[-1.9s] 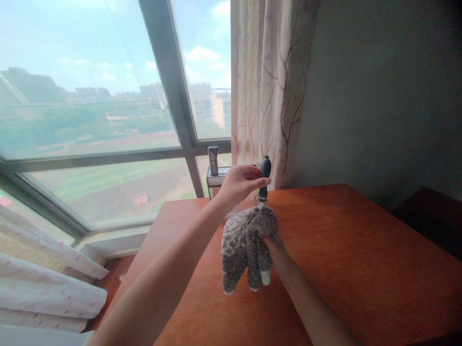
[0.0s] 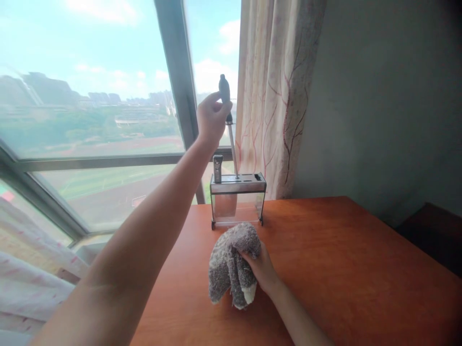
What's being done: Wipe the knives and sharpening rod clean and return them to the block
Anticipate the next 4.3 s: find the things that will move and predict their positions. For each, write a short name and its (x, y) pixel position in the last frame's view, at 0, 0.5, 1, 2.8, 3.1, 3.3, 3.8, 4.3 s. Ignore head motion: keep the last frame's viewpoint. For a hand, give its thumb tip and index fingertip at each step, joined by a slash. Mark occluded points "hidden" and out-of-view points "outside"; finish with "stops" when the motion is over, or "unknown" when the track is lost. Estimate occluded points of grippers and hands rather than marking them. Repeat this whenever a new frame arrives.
black-handled sharpening rod: (230, 123) (235, 136) (239, 165) (237, 174) stops
gray fluffy towel: (233, 262) (234, 263) (233, 263) (250, 256) (242, 256) (238, 262) (241, 251) (257, 251)
left hand: (230, 104)/(231, 96) (236, 119)/(237, 111) (242, 155)/(240, 144) (237, 251)/(243, 248) (232, 248)/(233, 243) (229, 251)/(230, 245) (228, 248)/(229, 246) (244, 266)/(235, 244)

